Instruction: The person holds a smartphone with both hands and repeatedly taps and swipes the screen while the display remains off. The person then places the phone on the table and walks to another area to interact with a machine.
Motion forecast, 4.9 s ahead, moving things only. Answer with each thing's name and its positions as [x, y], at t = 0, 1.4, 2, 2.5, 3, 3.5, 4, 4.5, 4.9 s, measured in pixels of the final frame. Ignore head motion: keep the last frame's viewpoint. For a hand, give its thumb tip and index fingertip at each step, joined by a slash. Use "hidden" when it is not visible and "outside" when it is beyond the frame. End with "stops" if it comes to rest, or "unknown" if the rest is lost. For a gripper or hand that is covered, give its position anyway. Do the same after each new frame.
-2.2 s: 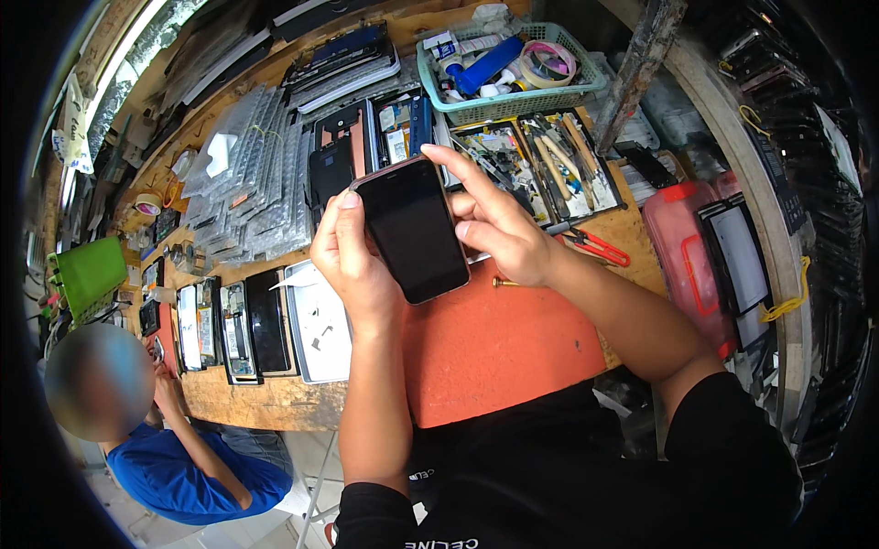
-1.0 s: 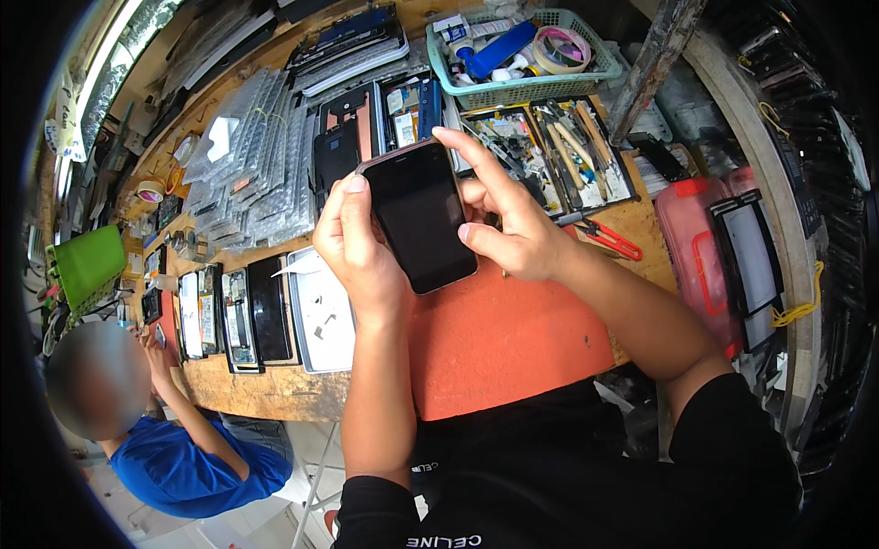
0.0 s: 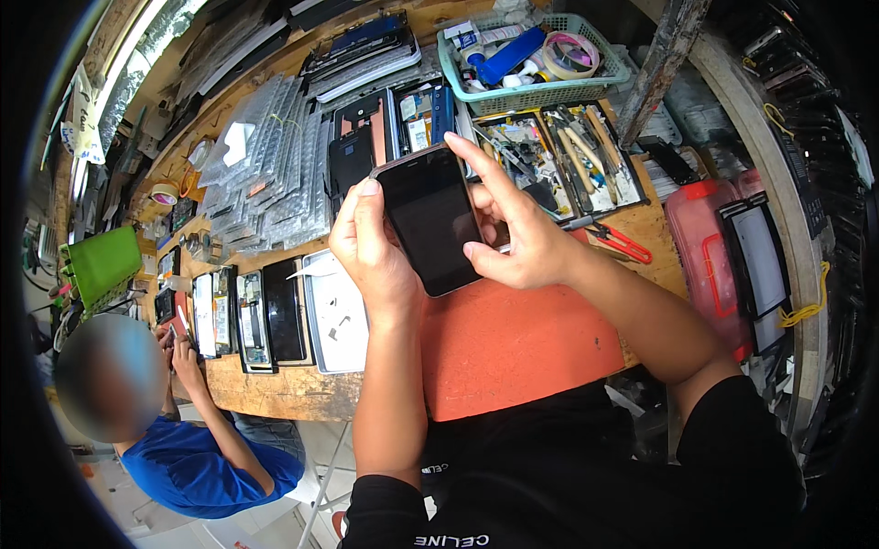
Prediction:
black smartphone: [431, 220] [408, 214] [410, 213] [409, 212] [415, 212] [415, 209] [422, 211] [443, 218] [424, 216]
left hand: [365, 183]/[396, 174] [338, 183]/[365, 178] [341, 183]/[368, 174] [341, 182]/[367, 175] [347, 180]/[374, 174] [348, 182]/[373, 173] [354, 181]/[380, 171] [380, 183]/[404, 177] [357, 179]/[386, 168]
right hand: [471, 251]/[456, 134] [468, 272]/[444, 155] [469, 269]/[445, 156] [464, 268]/[444, 155] [469, 261]/[448, 158] [463, 239]/[447, 157] [468, 222]/[452, 164] [464, 216]/[454, 178] [467, 206]/[445, 184]

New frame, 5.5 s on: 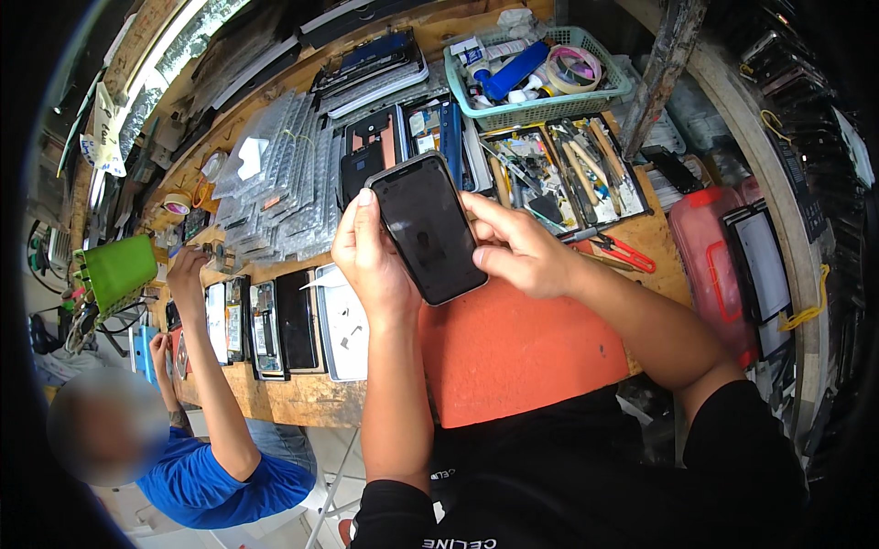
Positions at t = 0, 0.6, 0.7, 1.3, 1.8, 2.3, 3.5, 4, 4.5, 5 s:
black smartphone: [427, 229] [429, 228] [428, 229] [426, 226] [442, 222] stops
left hand: [362, 192]/[391, 190] [349, 202]/[385, 190] [345, 206]/[384, 188] [361, 193]/[389, 190] [383, 193]/[405, 187] [396, 194]/[416, 193] [381, 197]/[407, 190] stops
right hand: [479, 254]/[450, 200] [478, 231]/[444, 204] [478, 231]/[445, 202] [475, 275]/[456, 185] [477, 234]/[471, 220] [483, 215]/[494, 225] [484, 231]/[477, 230] [481, 238]/[476, 229] [470, 246]/[477, 229] [480, 243]/[475, 229]

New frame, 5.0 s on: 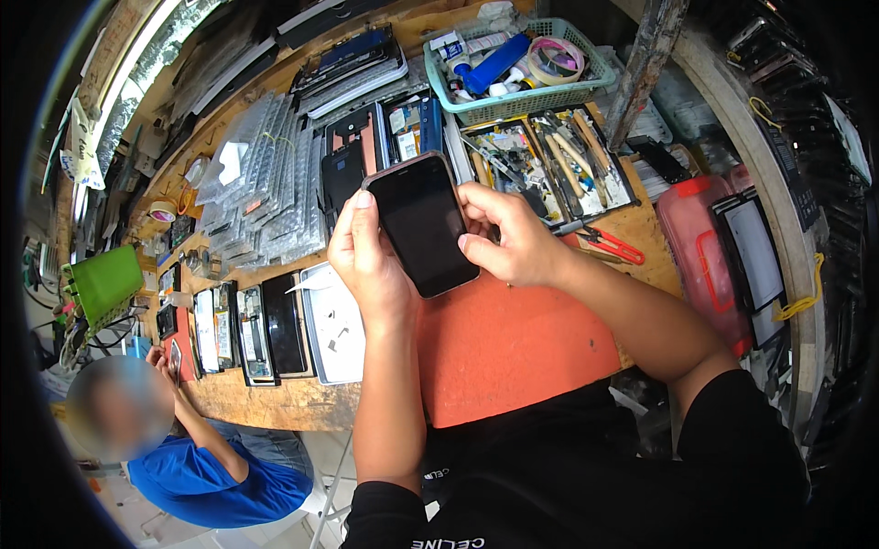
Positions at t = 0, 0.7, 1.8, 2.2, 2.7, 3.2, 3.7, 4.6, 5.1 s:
right hand: [463, 240]/[458, 226] [458, 231]/[469, 227] [462, 231]/[466, 233] [468, 219]/[471, 230] [467, 217]/[455, 220] [463, 241]/[454, 225] [465, 249]/[456, 225] [460, 237]/[466, 228] [461, 216]/[475, 231]

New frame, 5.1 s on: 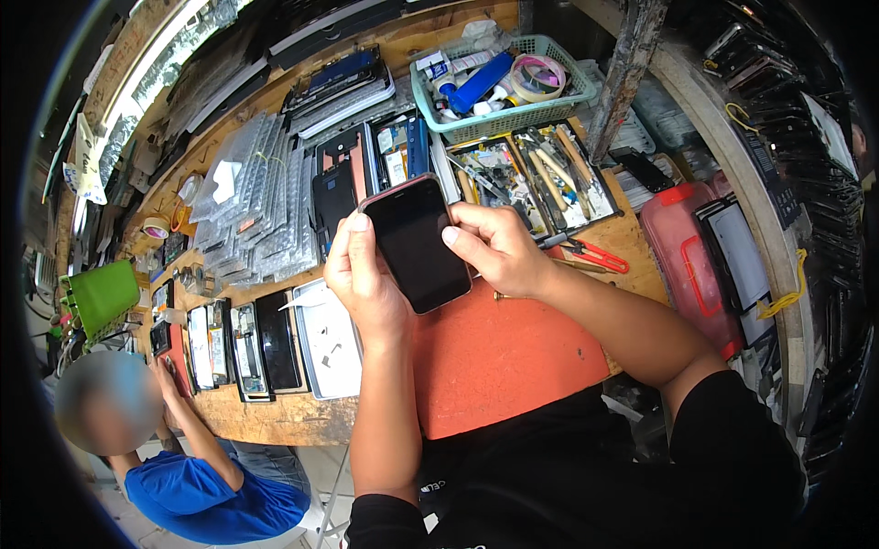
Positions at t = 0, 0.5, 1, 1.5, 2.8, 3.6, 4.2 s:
right hand: [447, 233]/[462, 247] [457, 229]/[448, 242] [445, 245]/[443, 244] [447, 249]/[438, 240] [455, 254]/[433, 236] [454, 263]/[437, 240] [441, 254]/[435, 236]

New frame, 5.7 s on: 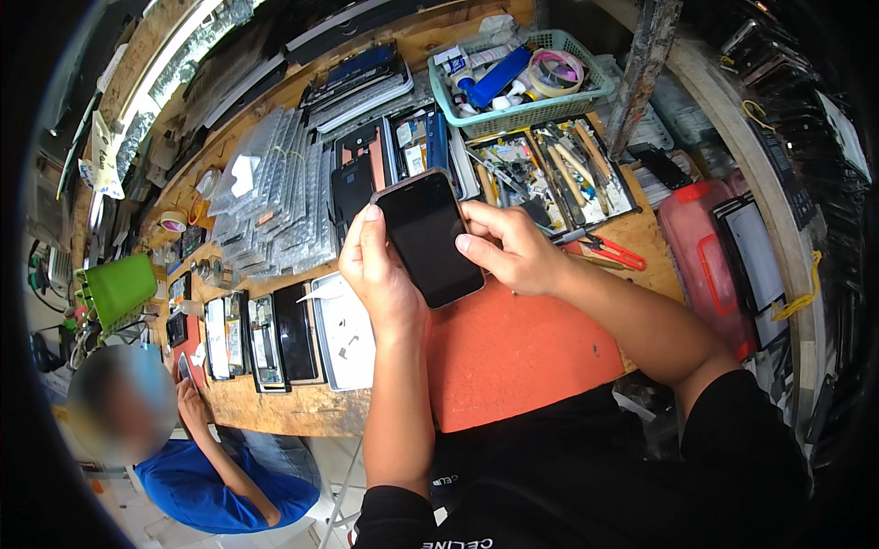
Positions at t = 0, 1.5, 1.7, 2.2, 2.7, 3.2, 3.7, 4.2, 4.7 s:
right hand: [460, 240]/[450, 228] [481, 257]/[458, 237] [483, 257]/[449, 231] [480, 258]/[443, 227] [458, 265]/[454, 234] [454, 266]/[454, 231] [453, 267]/[452, 230] [456, 267]/[456, 236] [465, 268]/[452, 230]

